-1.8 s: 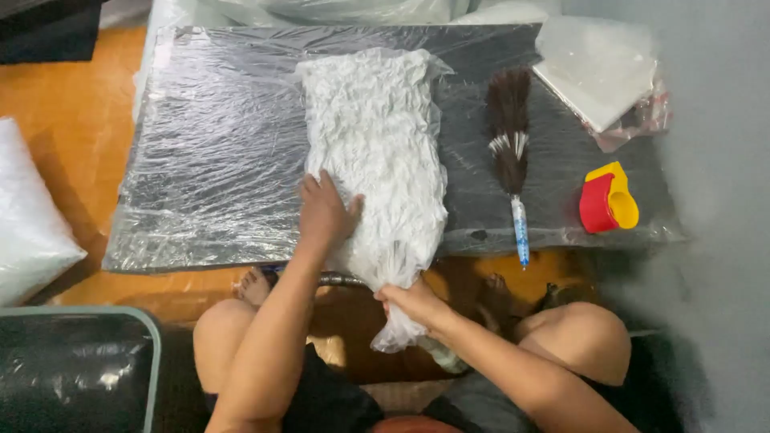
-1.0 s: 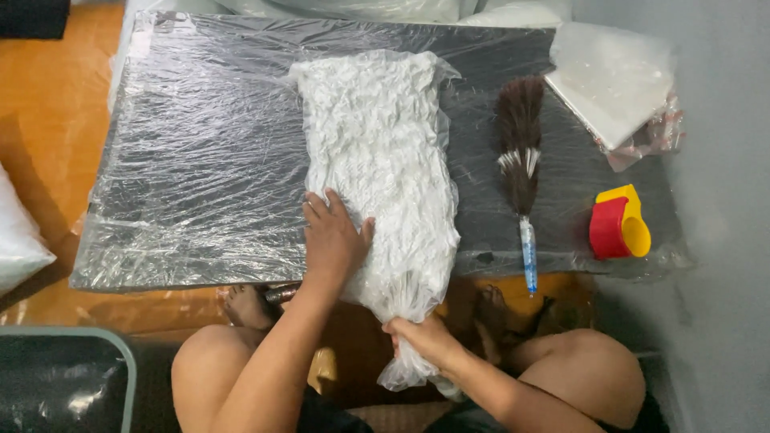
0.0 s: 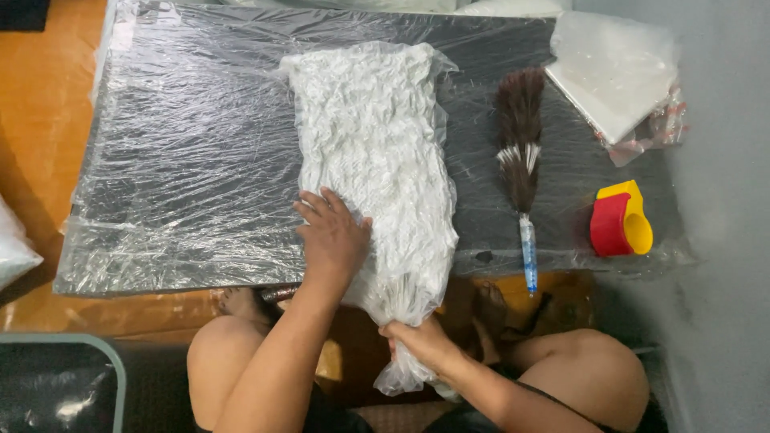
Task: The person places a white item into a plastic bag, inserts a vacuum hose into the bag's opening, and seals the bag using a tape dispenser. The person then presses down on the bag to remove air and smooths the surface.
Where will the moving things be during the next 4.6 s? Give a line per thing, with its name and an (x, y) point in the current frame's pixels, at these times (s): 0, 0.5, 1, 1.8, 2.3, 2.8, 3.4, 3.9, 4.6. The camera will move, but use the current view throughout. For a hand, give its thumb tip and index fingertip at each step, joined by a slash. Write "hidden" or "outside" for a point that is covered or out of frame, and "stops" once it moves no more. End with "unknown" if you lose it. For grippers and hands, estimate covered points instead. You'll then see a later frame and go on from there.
clear plastic bag with white pillow: (377, 178) (377, 178) (377, 176) (388, 183) (383, 185) (375, 143) (386, 189) (393, 213) (383, 191)
vacuum hose with grey nozzle: (444, 390) (445, 389) (444, 389) (455, 358) (460, 340) (458, 338) (463, 340) hidden hidden
left hand: (367, 218)/(321, 188) (367, 218)/(321, 189) (367, 219)/(322, 190) (388, 73)/(362, 60) (381, 46)/(355, 53) outside/(334, 10) (432, 101)/(377, 62) (426, 193)/(374, 130) (405, 137)/(358, 108)
right hand: (384, 329)/(394, 343) (383, 328)/(394, 342) (384, 330)/(394, 344) (379, 330)/(385, 310) (372, 340)/(373, 320) (378, 340)/(379, 322) (385, 338)/(381, 319) (385, 339)/(386, 338) (381, 337)/(385, 306)

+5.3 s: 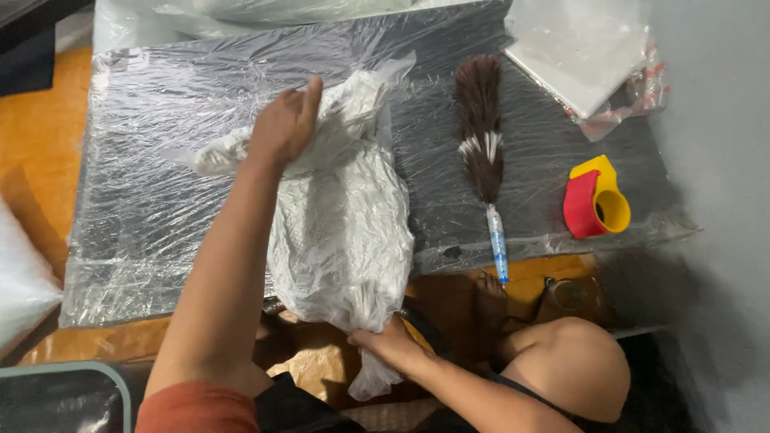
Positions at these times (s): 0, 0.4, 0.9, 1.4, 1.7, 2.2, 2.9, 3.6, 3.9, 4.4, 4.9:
clear plastic bag with white pillow: (337, 195) (350, 207) (351, 206) (339, 198) (329, 196) (337, 197) (340, 192) (347, 215) (350, 227) (348, 229) (346, 220)
vacuum hose with grey nozzle: (431, 337) (433, 332) (434, 330) (429, 332) hidden hidden hidden hidden hidden (428, 392) (424, 389)
left hand: (325, 87)/(309, 107) (409, 130)/(341, 110) (400, 145)/(346, 124) (354, 81)/(332, 82) (300, 113)/(261, 103) (295, 145)/(260, 141) (325, 83)/(309, 88) (365, 212)/(318, 174) (382, 248)/(335, 217) (380, 236)/(327, 189) (376, 216)/(319, 164)
right hand: (351, 337)/(361, 306) (351, 337)/(350, 316) (350, 337)/(350, 310) (352, 336)/(358, 315) (354, 336)/(351, 309) (351, 338)/(352, 335) (350, 337)/(351, 319) (352, 341)/(358, 342) (355, 342)/(359, 342) (358, 342)/(364, 344) (359, 341)/(365, 339)

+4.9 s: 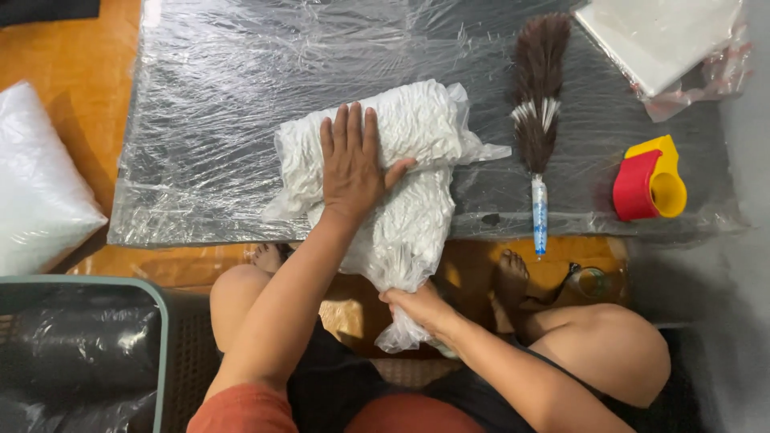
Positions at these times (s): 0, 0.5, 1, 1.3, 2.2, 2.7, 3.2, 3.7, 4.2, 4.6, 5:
clear plastic bag with white pillow: (387, 174) (391, 163) (410, 151) (409, 144) stops
vacuum hose with grey nozzle: (443, 349) (448, 349) (447, 332) (446, 333) (448, 341) (447, 338) stops
left hand: (421, 171)/(370, 112) (396, 163)/(369, 94) (408, 147)/(391, 92) (397, 112)/(389, 71) (413, 106)/(379, 60) (399, 95)/(379, 61) (394, 91)/(379, 61) (385, 89)/(380, 61) stops
right hand: (384, 296)/(389, 296) (381, 284)/(386, 280) (391, 262)/(399, 259) (392, 264)/(401, 259) (391, 270)/(391, 268) stops

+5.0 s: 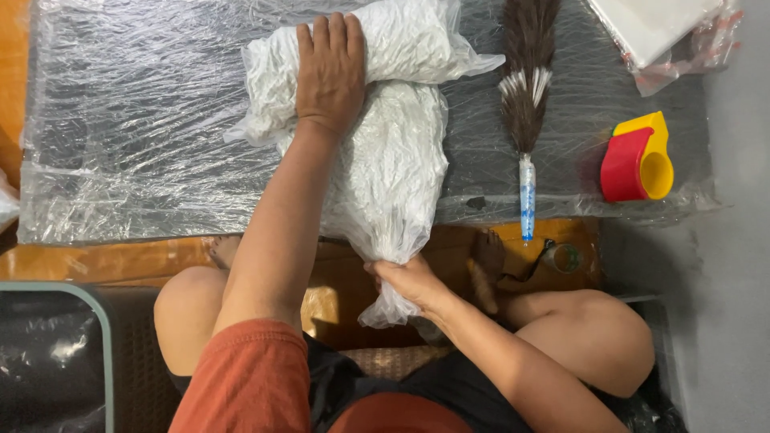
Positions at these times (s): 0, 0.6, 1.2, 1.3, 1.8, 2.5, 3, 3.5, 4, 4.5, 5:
clear plastic bag with white pillow: (379, 114) (371, 116) (357, 112) (356, 112) (354, 113) (347, 99) (356, 97) (355, 111) (357, 103) (356, 107) (352, 137)
vacuum hose with grey nozzle: (427, 330) (418, 331) (393, 331) (391, 327) (379, 317) (368, 305) (339, 328) (318, 315) (362, 247) (428, 265) (428, 265)
left hand: (352, 50)/(348, 16) (403, 59)/outside (329, 292)/(359, 272) (337, 299)/(390, 306) (344, 316)/(402, 333) (351, 342)/(391, 336) (319, 384)/(371, 362) (328, 313)/(342, 317) (405, 257)/(395, 255) (436, 267)/(433, 269) outside
right hand: (368, 266)/(366, 253) (358, 265)/(366, 275) (345, 245)/(349, 247) (344, 240)/(351, 251) (345, 210)/(339, 228) (334, 193)/(333, 205) (367, 193)/(348, 207) (368, 232)/(370, 221) (371, 241)/(393, 234) (390, 246)/(410, 235) (410, 235)/(419, 227)

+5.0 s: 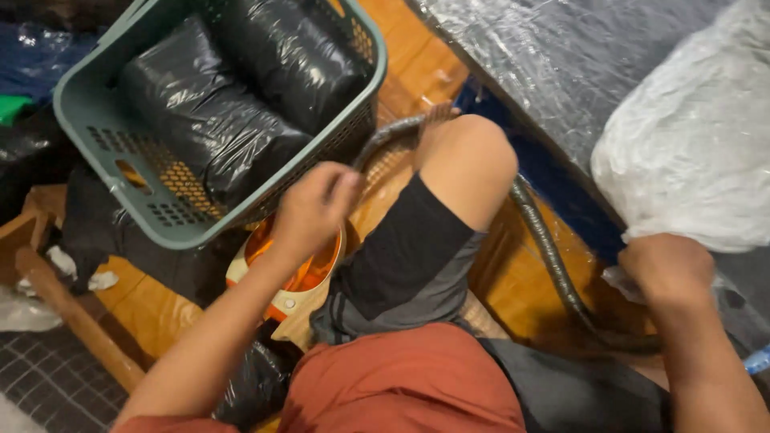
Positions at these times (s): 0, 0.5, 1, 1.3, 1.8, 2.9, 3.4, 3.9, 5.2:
clear plastic bag with white pillow: (698, 138) (676, 139) outside outside outside outside outside outside outside
left hand: (358, 192)/(355, 193) (292, 307)/(258, 313) (304, 280)/(286, 298) (478, 104)/(476, 96) outside/(694, 118) outside/(687, 84) outside outside outside
right hand: (634, 256)/(639, 258) (633, 251)/(647, 242) (632, 251)/(633, 249) (651, 247)/(657, 255) (688, 249)/(679, 267) (697, 228)/(658, 242) (741, 253)/(731, 246) (702, 242)/(681, 238) (670, 246)/(663, 245)

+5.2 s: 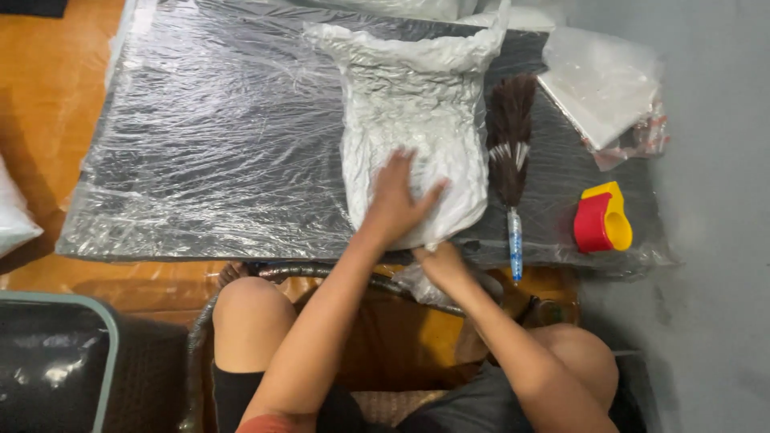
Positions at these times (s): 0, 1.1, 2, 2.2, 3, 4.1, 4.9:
clear plastic bag with white pillow: (415, 132) (392, 128) (397, 140) (395, 149) (428, 178) (392, 144) (392, 158)
left hand: (444, 195)/(413, 153) (347, 169)/(336, 181) (400, 273)/(403, 268) (409, 273)/(406, 275) (415, 276)/(413, 277) (378, 274)/(386, 270) (390, 278)/(403, 285)
right hand: (412, 247)/(416, 244) (384, 247)/(395, 251) (405, 268)/(405, 264) (404, 276)/(403, 272) (391, 326)/(404, 284) (561, 327)/(563, 317) (579, 225)/(598, 229)

